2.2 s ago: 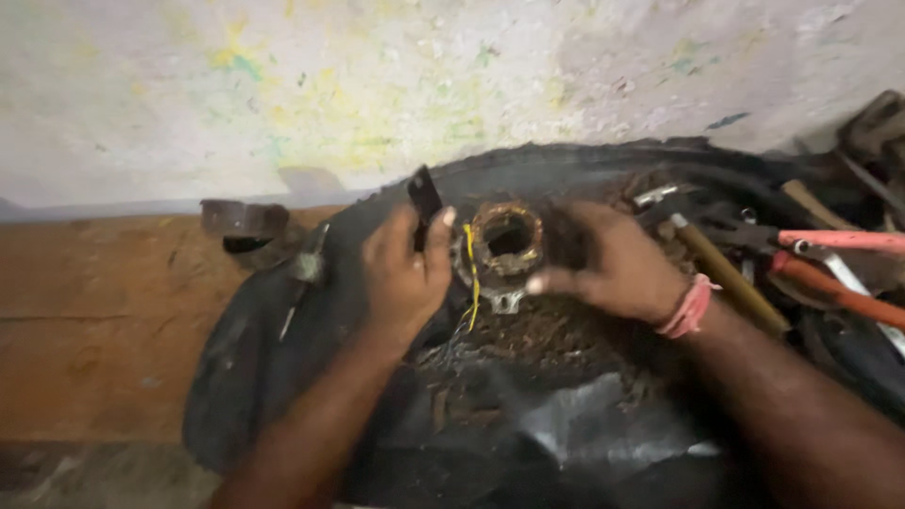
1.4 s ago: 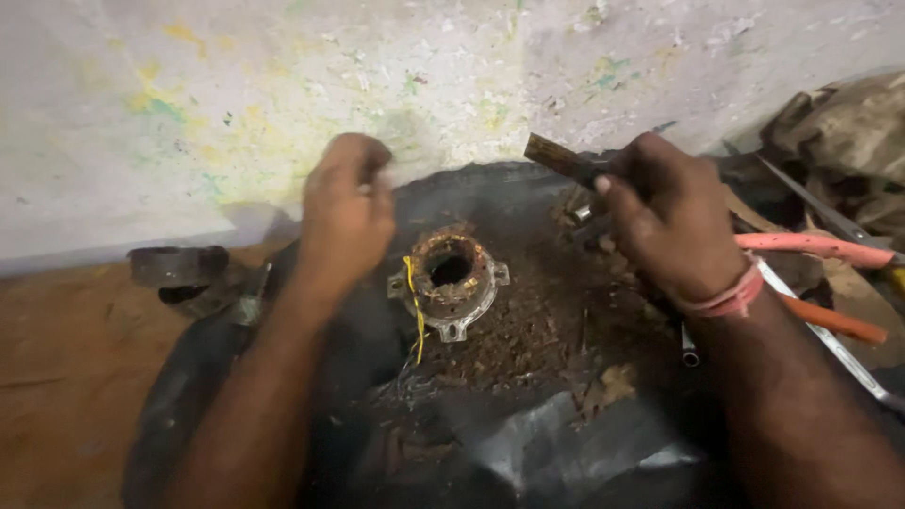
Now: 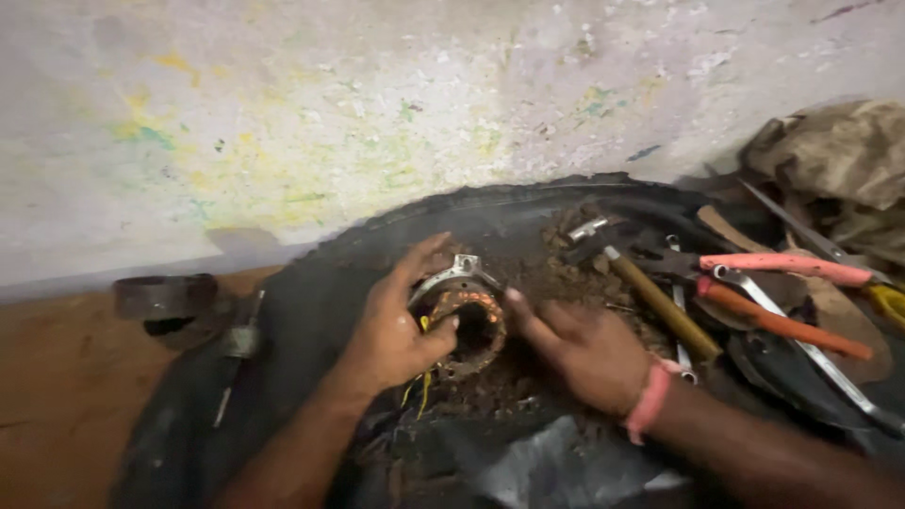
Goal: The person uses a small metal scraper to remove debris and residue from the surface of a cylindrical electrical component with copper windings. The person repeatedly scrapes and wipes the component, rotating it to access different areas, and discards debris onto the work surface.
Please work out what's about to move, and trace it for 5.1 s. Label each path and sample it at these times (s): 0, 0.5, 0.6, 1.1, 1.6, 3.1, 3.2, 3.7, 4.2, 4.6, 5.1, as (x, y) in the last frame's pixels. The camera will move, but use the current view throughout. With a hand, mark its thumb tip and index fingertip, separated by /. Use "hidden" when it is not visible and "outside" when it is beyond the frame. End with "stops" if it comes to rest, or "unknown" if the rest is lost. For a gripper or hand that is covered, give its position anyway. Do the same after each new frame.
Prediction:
motor stator with copper windings and yellow wires: (464, 322) (463, 323) (467, 325) (465, 324) (487, 328) (447, 297) (448, 295) stops
small flat metal scraper blade: (499, 288) (526, 317) (523, 312) (548, 283) (572, 257) (497, 255) (499, 253) (478, 259) (486, 258) (491, 253) (479, 257)
left hand: (449, 323)/(442, 235) (455, 329)/(448, 235) (456, 333)/(451, 238) (464, 319)/(453, 242) (460, 306)/(466, 275) (433, 252)/(445, 235) (433, 252)/(453, 240) (435, 253)/(454, 245) (431, 254)/(449, 242) stops
right hand: (551, 341)/(515, 289) (567, 373)/(532, 310) (555, 372)/(531, 306) (614, 335)/(601, 289) (595, 299)/(582, 257) (533, 265)/(514, 254) (536, 264)/(512, 251) (507, 265)/(481, 258) (501, 265)/(486, 256) (499, 259)/(494, 253) (504, 258)/(502, 257)

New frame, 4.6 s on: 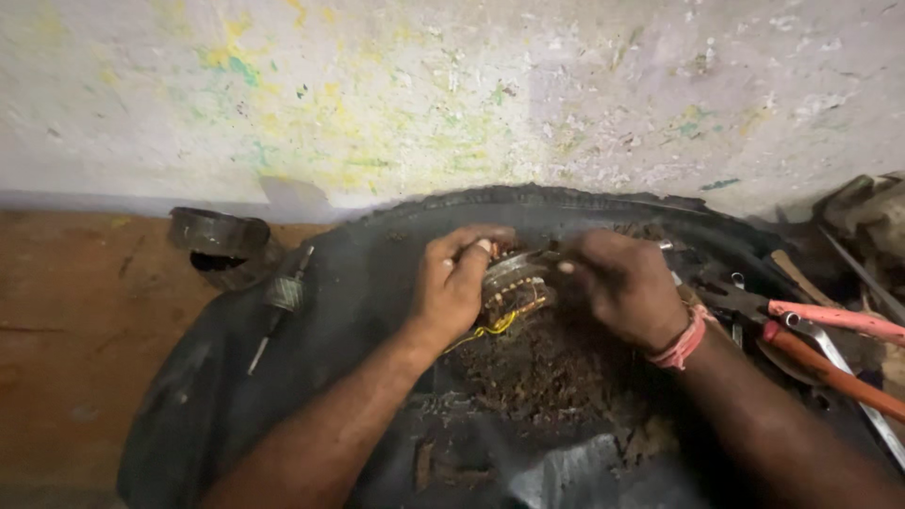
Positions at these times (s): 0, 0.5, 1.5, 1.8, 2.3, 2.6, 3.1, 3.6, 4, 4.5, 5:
motor stator with copper windings and yellow wires: (515, 286) (510, 284) (501, 286) (495, 290) (504, 286) (497, 287) (508, 285) (498, 287) (501, 286) stops
small flat metal scraper blade: (549, 256) (534, 258) hidden hidden (530, 248) (512, 249) (542, 259) (511, 258) (521, 254) (547, 246) (531, 257)
right hand: (556, 263)/(553, 256) (558, 263)/(558, 262) (548, 271)/(544, 270) (541, 279)/(527, 274) (549, 287)/(536, 268) (539, 289)/(532, 282) (550, 270)/(537, 262) (544, 272)/(539, 272) (550, 270)/(545, 263) (568, 249)/(563, 245) (548, 261)/(541, 261)

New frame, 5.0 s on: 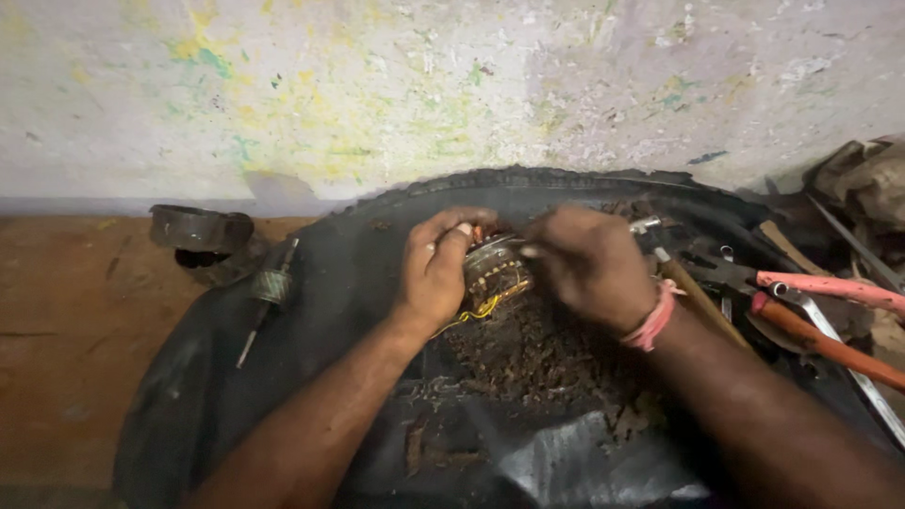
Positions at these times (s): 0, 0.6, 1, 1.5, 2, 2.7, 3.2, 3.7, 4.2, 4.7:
small flat metal scraper blade: (518, 239) (529, 232) (529, 231) (516, 235) (511, 232) (506, 231) (588, 190) (571, 207) (562, 214) (559, 212)
left hand: (460, 232)/(487, 221) (457, 228)/(484, 219) (457, 228)/(485, 219) (457, 226)/(483, 216) (454, 226)/(482, 215) (454, 225)/(480, 215) (476, 242)/(481, 214) (480, 294)/(503, 223) (515, 282)/(482, 234) (491, 285)/(466, 222)
right hand: (535, 242)/(528, 243) (544, 251)/(546, 243) (533, 251)/(537, 242) (528, 245)/(529, 239) (529, 245)/(533, 241) (523, 248)/(525, 234) (587, 207)/(585, 208) (576, 221)/(569, 221) (568, 232)/(561, 211) (565, 227)/(566, 211)

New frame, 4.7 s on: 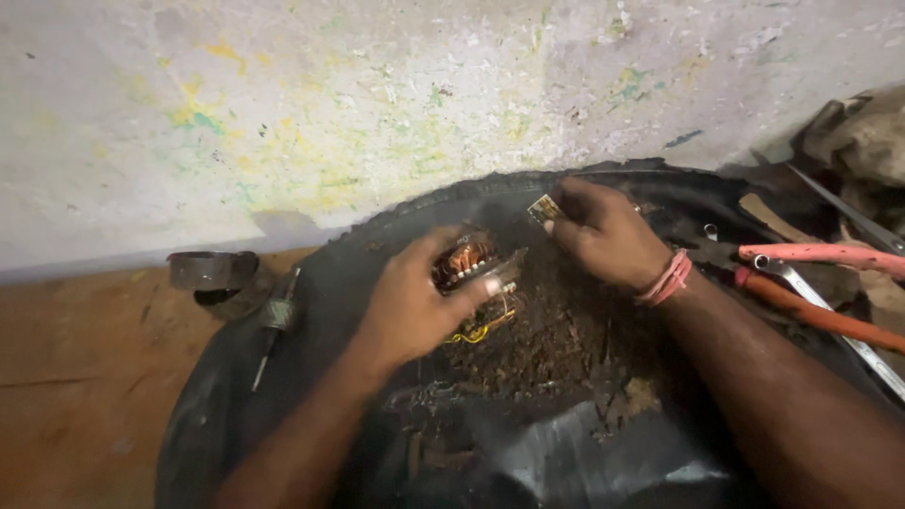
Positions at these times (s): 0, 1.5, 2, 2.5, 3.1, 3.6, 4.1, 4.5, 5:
motor stator with copper windings and yellow wires: (475, 283) (492, 306) (492, 306) (470, 285) (461, 283) stops
small flat metal scraper blade: (546, 212) (599, 179) (638, 155) (518, 253) (538, 264) (526, 266) (515, 276) (522, 264) (567, 221)
left hand: (484, 291)/(456, 234) (577, 198)/(607, 170) (481, 189)/(494, 169) (485, 291)/(470, 226) (492, 295)/(478, 238) (491, 291)/(480, 238) (490, 288)/(477, 234) (488, 289)/(475, 236) (500, 301)/(477, 227)
right hand: (553, 226)/(553, 211) (609, 158)/(600, 168) (638, 118)/(623, 134) (534, 267)/(515, 252) (559, 273)/(552, 265) (552, 281)/(537, 276) (554, 272)/(529, 273) (553, 280)/(535, 272) (581, 228)/(575, 220)

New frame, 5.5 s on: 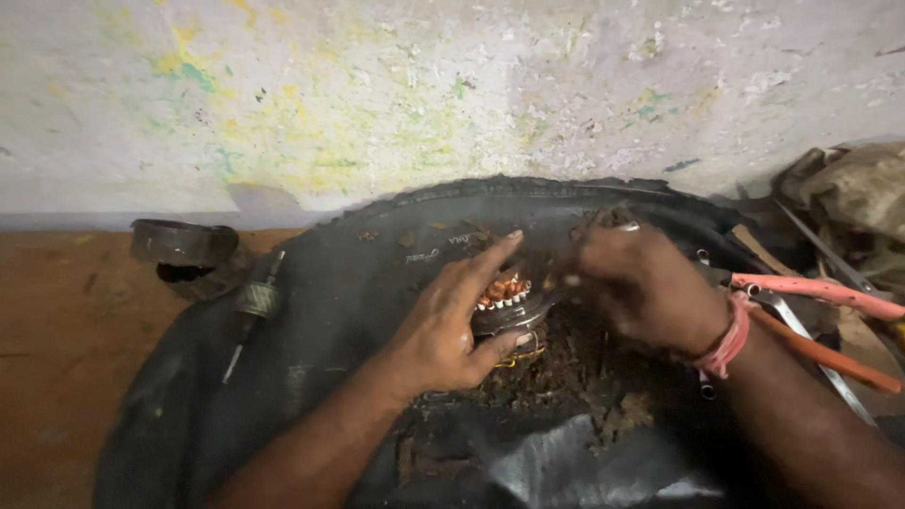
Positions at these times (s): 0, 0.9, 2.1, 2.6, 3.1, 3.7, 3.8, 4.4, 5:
motor stator with copper windings and yellow wires: (508, 314) (498, 310) (501, 312) (508, 320) (510, 319) (504, 316) (504, 319) (510, 307) (505, 295)
left hand: (521, 338)/(509, 238) (510, 329)/(502, 230) (507, 330)/(514, 230) (516, 331)/(508, 229) (518, 333)/(508, 231) (509, 331)/(510, 223) (515, 332)/(506, 224) (508, 339)/(528, 296) (494, 317)/(471, 292)
right hand: (583, 292)/(565, 276) (531, 344)/(514, 314) (532, 354)/(529, 337) (550, 353)/(534, 320) (548, 340)/(533, 314) (531, 361)/(521, 338) (565, 341)/(537, 299) (586, 272)/(591, 266) (561, 265)/(579, 263)

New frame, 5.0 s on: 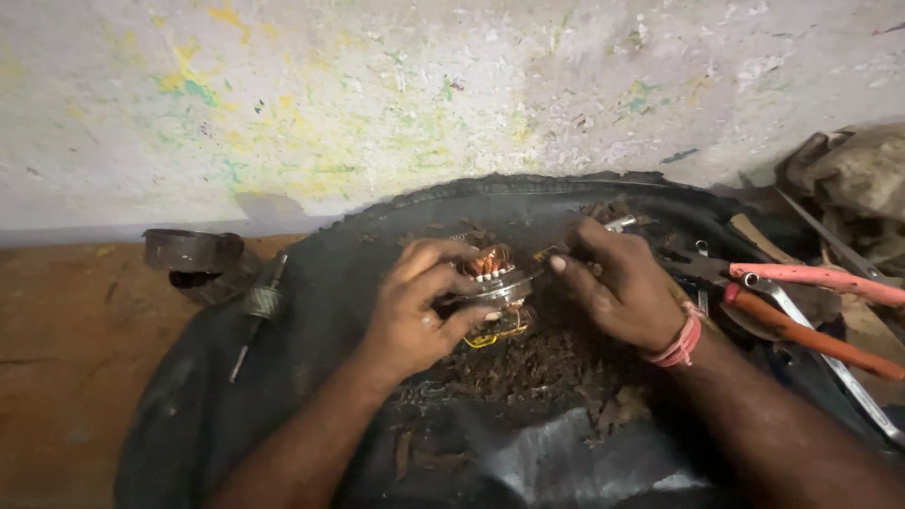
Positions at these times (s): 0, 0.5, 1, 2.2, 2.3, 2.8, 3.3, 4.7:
motor stator with copper windings and yellow wires: (492, 290) (489, 288) (478, 284) (472, 271) (474, 271) (478, 268) (473, 270) (466, 259)
small flat metal scraper blade: (549, 254) (544, 254) (511, 282) (494, 233) (499, 229) (527, 212) (497, 211) (556, 208)
left hand: (494, 314)/(471, 290) (491, 313)/(454, 292) (485, 296)/(480, 230) (455, 254)/(468, 230) (456, 254)/(469, 230) (451, 241)/(465, 225) (449, 239)/(465, 224) (429, 226)/(446, 218)
right hand: (559, 260)/(577, 258) (557, 260)/(563, 252) (538, 313)/(519, 291) (510, 251)/(500, 238) (511, 239)/(500, 232) (543, 220)/(540, 212) (511, 222)/(507, 205) (560, 221)/(548, 208)

